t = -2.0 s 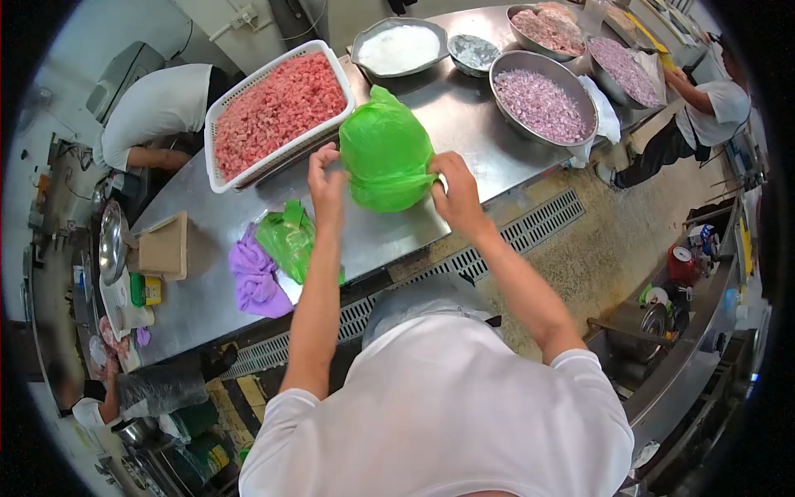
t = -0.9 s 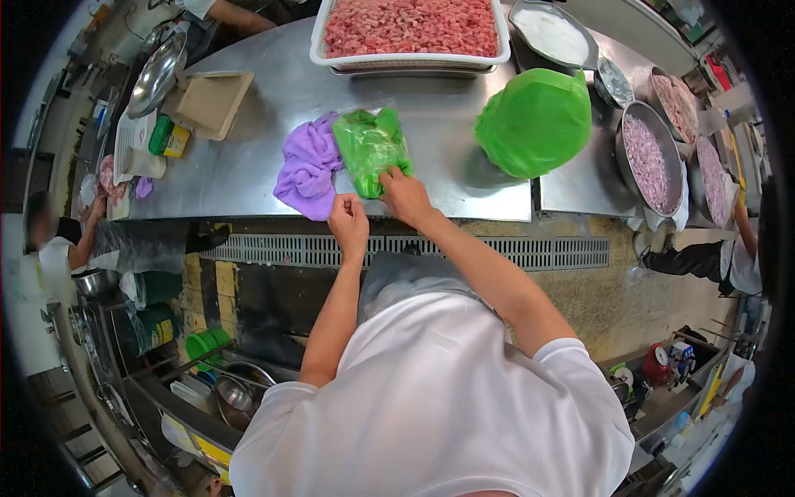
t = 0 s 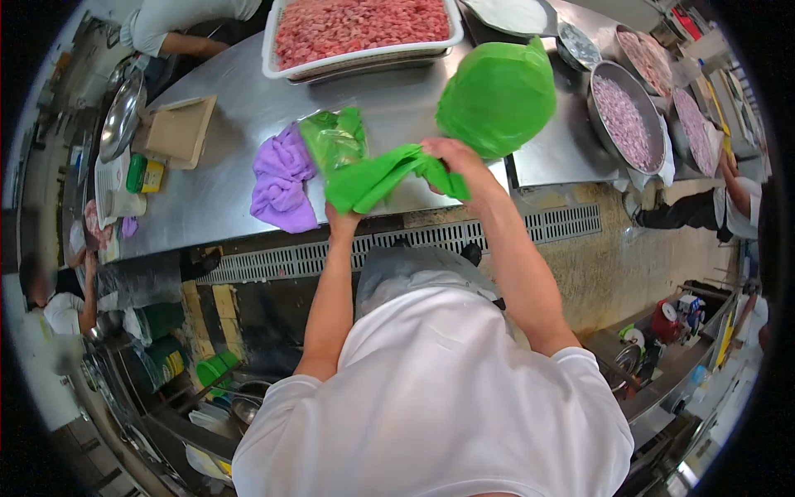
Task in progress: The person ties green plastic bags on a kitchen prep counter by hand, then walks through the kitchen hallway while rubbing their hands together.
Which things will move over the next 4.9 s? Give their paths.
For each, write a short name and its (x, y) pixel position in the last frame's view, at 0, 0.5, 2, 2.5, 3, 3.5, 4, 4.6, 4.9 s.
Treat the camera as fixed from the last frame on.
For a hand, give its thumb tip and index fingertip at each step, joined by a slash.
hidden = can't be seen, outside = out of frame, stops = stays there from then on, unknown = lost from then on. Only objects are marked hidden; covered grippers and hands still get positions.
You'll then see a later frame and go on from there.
bunch of flat green plastic bags: (391, 175) (508, 188) (507, 186) (502, 182) (516, 195) (599, 188) (497, 58) (470, 143) (520, 151)
green plastic bag: hidden hidden hidden hidden hidden (545, 204) (497, 87) (507, 94) hidden
left hand: (355, 187)/(352, 177) (383, 164)/(372, 149) (442, 142)/(443, 147) (446, 157)/(450, 152) (467, 178)/(463, 170) (489, 195)/(511, 187) (468, 110)/(475, 90) (427, 129)/(434, 122) (433, 141)/(457, 138)
right hand: (424, 145)/(417, 157) (490, 166)/(484, 174) (476, 189)/(467, 182) (470, 193)/(474, 196) (474, 198)/(490, 205) (585, 145)/(593, 152) (537, 141)/(535, 128) (543, 144)/(543, 131) (481, 182)/(486, 171)

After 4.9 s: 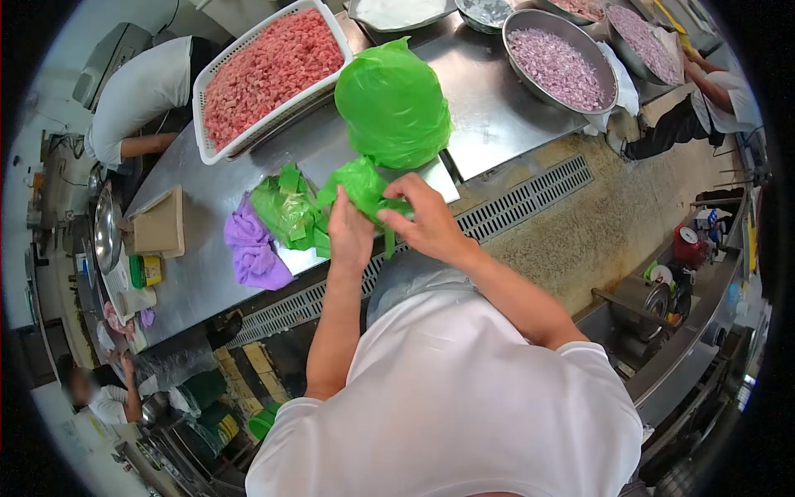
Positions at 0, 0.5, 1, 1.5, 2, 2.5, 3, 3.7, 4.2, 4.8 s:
bunch of flat green plastic bags: (358, 193) (376, 195) (370, 244) (283, 161) (330, 173) (330, 173) (330, 173) (330, 173) (320, 169) (300, 178)
green plastic bag: hidden hidden (451, 187) (495, 141) (477, 171) (454, 163) (373, 56) (402, 99) stops
left hand: (335, 186)/(363, 170) (362, 185)/(391, 173) (320, 217)/(349, 200) (312, 174)/(303, 162) (343, 171)/(341, 160) (375, 183)/(370, 169) (345, 72)/(350, 55) (337, 148)/(333, 139) (313, 161)/(315, 169) (273, 188)/(287, 188)
right hand: (388, 208)/(391, 195) (399, 208)/(413, 206) (501, 110)/(507, 114) (524, 132)/(524, 137) (509, 164)/(512, 172) (530, 114)/(545, 120) (439, 95)/(440, 81) (469, 133)/(467, 122) (389, 214)/(387, 214) (344, 202)/(341, 188)

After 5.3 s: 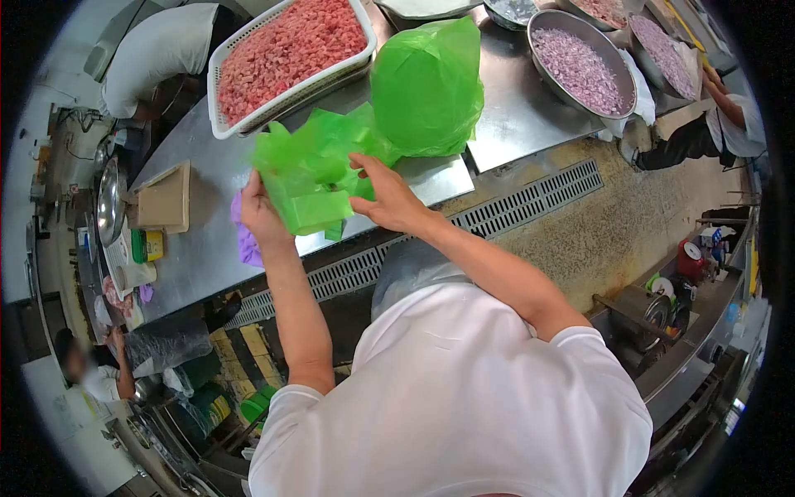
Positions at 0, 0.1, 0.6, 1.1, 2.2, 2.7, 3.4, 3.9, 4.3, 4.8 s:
bunch of flat green plastic bags: (335, 143) (335, 143) (335, 143) (335, 143) (335, 143) (351, 148) (364, 157) (353, 147) stops
green plastic bag: (304, 178) (319, 177) (390, 162) (423, 71) (421, 89) (421, 89) (421, 89) (421, 89) hidden hidden
green plastic bag: hidden hidden hidden hidden hidden hidden (403, 180) (423, 185) (478, 101) (427, 82)
left hand: (250, 175)/(266, 151) (271, 170)/(286, 148) (310, 158)/(335, 137) (379, 73)/(376, 64) (355, 122)/(354, 109) (381, 174)/(378, 186) (408, 179)/(421, 188) (397, 172)/(414, 174) (408, 97)/(395, 75) (381, 112)/(379, 97)
right hand: (349, 192)/(354, 167) (349, 187)/(352, 164) (460, 149)/(471, 156) (473, 93)/(473, 78) (487, 102)/(479, 101) (423, 199)/(425, 189) (433, 194)/(440, 192) (446, 202)/(450, 203) (563, 123)/(576, 110) (489, 131)/(486, 116)

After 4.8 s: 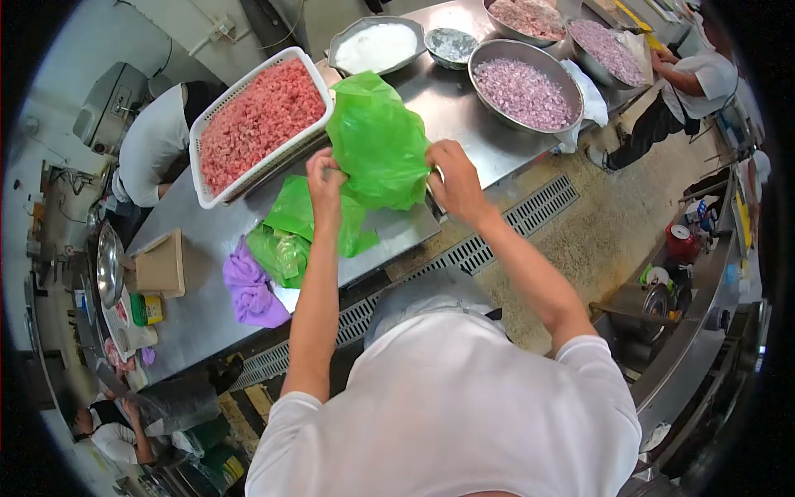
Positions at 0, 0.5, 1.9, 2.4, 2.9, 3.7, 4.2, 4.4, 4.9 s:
green plastic bag: hidden hidden (375, 240) (379, 248) (378, 240) (362, 125) (385, 144) (384, 136) (384, 136)
left hand: (341, 174)/(337, 160) (342, 215)/(338, 217) (368, 248)/(365, 252) (366, 252)/(362, 260) (367, 247)/(366, 247) (340, 130)/(343, 113) (352, 178)/(342, 163) (340, 177)/(330, 159) (338, 217)/(336, 205)
right hand: (436, 175)/(430, 163) (446, 177)/(441, 171) (388, 258)/(395, 252) (400, 250)/(409, 245) (392, 247)/(399, 246) (415, 138)/(409, 119) (426, 188)/(421, 179) (442, 138)/(440, 133) (454, 163)/(447, 170)

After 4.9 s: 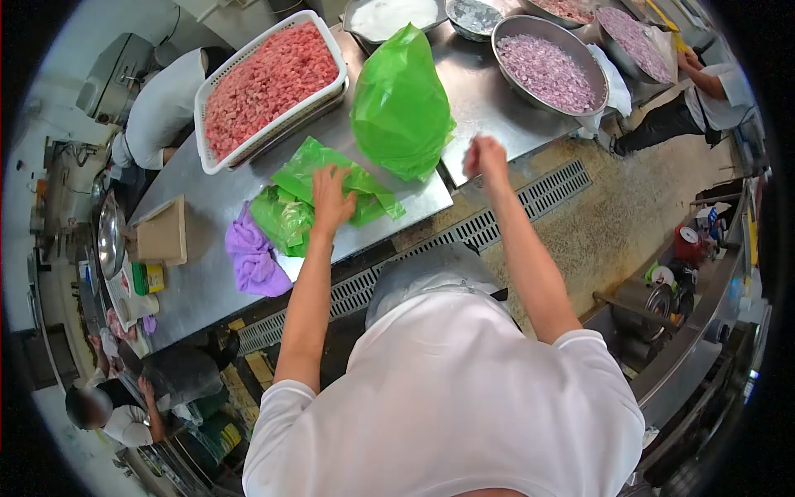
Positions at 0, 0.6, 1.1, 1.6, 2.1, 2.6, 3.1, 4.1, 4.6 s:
bunch of flat green plastic bags: (333, 181) (367, 194) (384, 209) (424, 196) (387, 86) (395, 104) hidden hidden hidden
left hand: (347, 185)/(345, 173) (365, 188)/(354, 181) (386, 208)/(377, 204) (372, 198)/(392, 209) (364, 110)/(366, 94) (368, 140)/(355, 124) (290, 228)/(286, 221) (310, 240)/(296, 228) (310, 238)/(299, 230)
right hand: (472, 137)/(464, 143) (374, 200)/(376, 188) (409, 219)/(414, 213) (488, 155)/(495, 157) (442, 108)/(436, 94) (448, 141)/(439, 134) (388, 232)/(383, 227) (351, 244)/(338, 224) (351, 248)/(337, 228)

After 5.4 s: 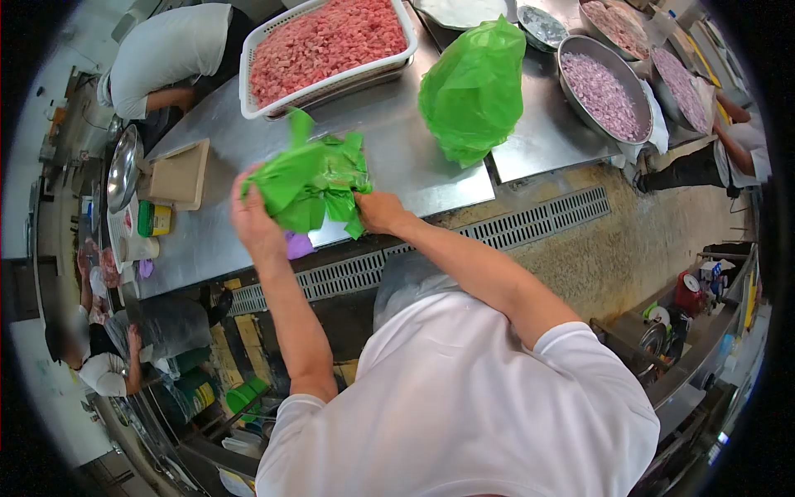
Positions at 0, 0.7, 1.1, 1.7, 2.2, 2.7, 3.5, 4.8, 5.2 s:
stack of opened green plastic bags: (472, 93) (472, 93) (472, 93) (479, 85) (517, 88) (519, 87) (534, 100) stops
bunch of flat green plastic bags: (292, 178) (366, 139) (402, 172) (408, 177) (408, 177) (408, 177) (408, 171) (452, 160) (452, 160)
green plastic bag: hidden hidden hidden hidden hidden hidden hidden (536, 59) (516, 95)
left hand: (253, 181)/(257, 165) (403, 176)/(394, 160) (449, 198)/(442, 184) (448, 105)/(457, 98) (473, 88)/(475, 83) (433, 101)/(423, 92) (428, 163)/(417, 165) (495, 75)/(490, 61) (500, 132)/(495, 106)
right hand: (364, 211)/(358, 200) (435, 189)/(429, 183) (497, 166)/(506, 158) (500, 141)/(511, 110) (564, 155)/(571, 142) (570, 105)/(560, 92) (443, 178)/(451, 182) (584, 111)/(578, 97) (556, 156)/(556, 143)

